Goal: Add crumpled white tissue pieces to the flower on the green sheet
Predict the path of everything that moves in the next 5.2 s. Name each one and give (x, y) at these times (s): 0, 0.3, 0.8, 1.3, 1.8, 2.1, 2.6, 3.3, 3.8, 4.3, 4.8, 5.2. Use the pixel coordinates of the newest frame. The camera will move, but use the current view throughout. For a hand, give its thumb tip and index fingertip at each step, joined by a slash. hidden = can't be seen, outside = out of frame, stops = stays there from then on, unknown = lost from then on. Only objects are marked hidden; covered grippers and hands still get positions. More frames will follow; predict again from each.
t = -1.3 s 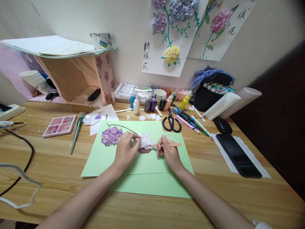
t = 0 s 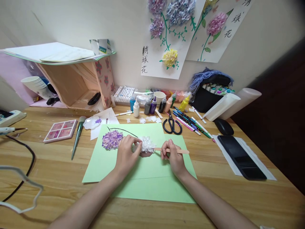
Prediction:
wooden craft stick: (172, 151) (172, 148) (169, 151) (168, 152) (170, 152) (168, 151) (168, 152) (172, 153) (174, 152) (171, 154) (171, 152) (178, 158)
small white tissue piece: (142, 120) (142, 120) (145, 121) (143, 121) (142, 121) (143, 120) (143, 121) (143, 122) (149, 146) (144, 145) (154, 154) (155, 150)
left hand: (140, 143)/(141, 144) (134, 127)/(134, 129) (143, 120)/(144, 121) (140, 124)/(141, 125) (139, 125)/(141, 126) (139, 125)/(141, 127) (140, 126)/(141, 128) (142, 125)/(143, 127) (147, 150)/(144, 148) (142, 145)/(142, 147) (151, 154)/(151, 155) (150, 148)/(150, 150)
right hand: (169, 139)/(164, 155) (169, 138)/(164, 153) (164, 140)/(161, 155) (161, 142)/(160, 156) (165, 142)/(162, 157) (163, 141)/(160, 156) (163, 142)/(160, 157) (169, 141)/(164, 158) (170, 142)/(165, 157) (167, 143)/(164, 161) (168, 141)/(163, 156) (175, 145)/(170, 162)

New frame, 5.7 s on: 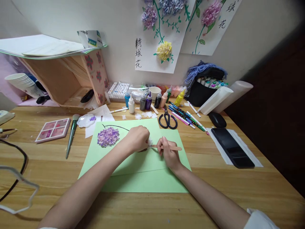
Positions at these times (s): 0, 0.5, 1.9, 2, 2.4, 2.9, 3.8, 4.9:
wooden craft stick: (166, 147) (167, 144) (170, 145) (171, 144) (170, 141) (179, 140) (174, 139) (175, 139)
small white tissue piece: (149, 114) (149, 114) (149, 114) (149, 114) (154, 113) (157, 111) (161, 131) (161, 132)
left hand: (145, 142)/(145, 144) (146, 143)/(146, 146) (142, 126)/(139, 131) (144, 123)/(142, 127) (155, 116)/(154, 114) (157, 110)/(154, 113) (161, 131)/(160, 130) (157, 133)/(155, 125)
right hand: (163, 137)/(159, 153) (164, 133)/(160, 149) (168, 133)/(164, 150) (170, 133)/(164, 149) (170, 129)/(164, 145) (173, 129)/(167, 136) (163, 133)/(168, 136) (164, 133)/(169, 135)

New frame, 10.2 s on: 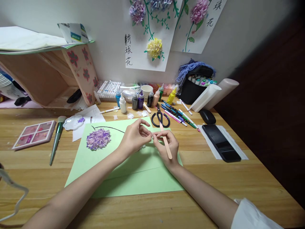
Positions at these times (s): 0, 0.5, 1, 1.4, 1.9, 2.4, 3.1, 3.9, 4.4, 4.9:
wooden craft stick: (166, 141) (166, 141) (168, 140) (168, 139) (166, 140) (169, 139) (169, 139) (161, 148) (156, 144) (157, 143)
small white tissue piece: (152, 137) (153, 136) (152, 133) (153, 133) (153, 135) (153, 133) (150, 132) (136, 149) (135, 154) (137, 157)
small white tissue piece: hidden hidden hidden hidden hidden hidden (156, 134) (148, 126) stops
left hand: (152, 136)/(150, 127) (152, 137)/(150, 129) (149, 136)/(149, 128) (150, 135)/(150, 128) (152, 136)/(152, 129) (151, 135)/(151, 128) (152, 130)/(147, 124) (136, 146)/(133, 142) (135, 153)/(133, 149) (138, 156)/(137, 152)
right hand: (154, 136)/(158, 137) (154, 136)/(159, 137) (156, 134)/(161, 136) (157, 134)/(162, 135) (154, 135)/(159, 136) (158, 133)/(163, 135) (158, 133)/(163, 134) (166, 133)/(155, 146) (157, 134)/(152, 145) (156, 134)/(151, 144)

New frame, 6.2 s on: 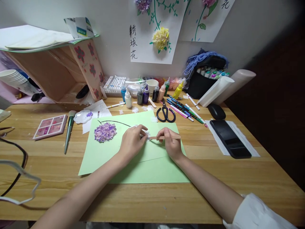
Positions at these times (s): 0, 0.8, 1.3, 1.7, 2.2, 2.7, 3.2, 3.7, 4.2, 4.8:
left hand: (146, 136)/(148, 132) (122, 127)/(123, 127) (122, 130)/(124, 129) (123, 130)/(124, 131) (132, 136)/(134, 136) (150, 137)/(152, 136) (149, 134)/(152, 136) (151, 135)/(152, 138) (149, 136)/(148, 137) (153, 136)/(153, 140)
right hand: (166, 128)/(158, 139) (163, 125)/(157, 136) (165, 129)/(157, 138) (156, 133)/(156, 138) (151, 137)/(158, 138) (154, 133)/(159, 135) (153, 135)/(158, 135) (154, 136)/(159, 135) (157, 135)/(162, 137) (156, 140)/(158, 143)

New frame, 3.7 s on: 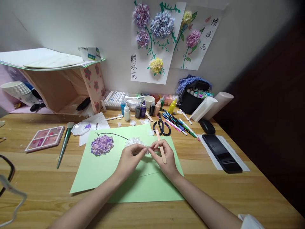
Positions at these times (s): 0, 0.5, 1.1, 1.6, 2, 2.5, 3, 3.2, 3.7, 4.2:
wooden craft stick: (161, 147) (165, 148) (163, 154) (163, 155) (162, 155) (162, 156) (162, 154) stops
right hand: (151, 149)/(156, 149) (154, 148)/(159, 151) (153, 153)/(155, 156) (153, 155)/(155, 159) (152, 156)/(154, 159) (150, 158)/(153, 160) (150, 154)/(156, 156) (150, 154)/(156, 155) (151, 153)/(157, 156) (151, 154)/(156, 158)

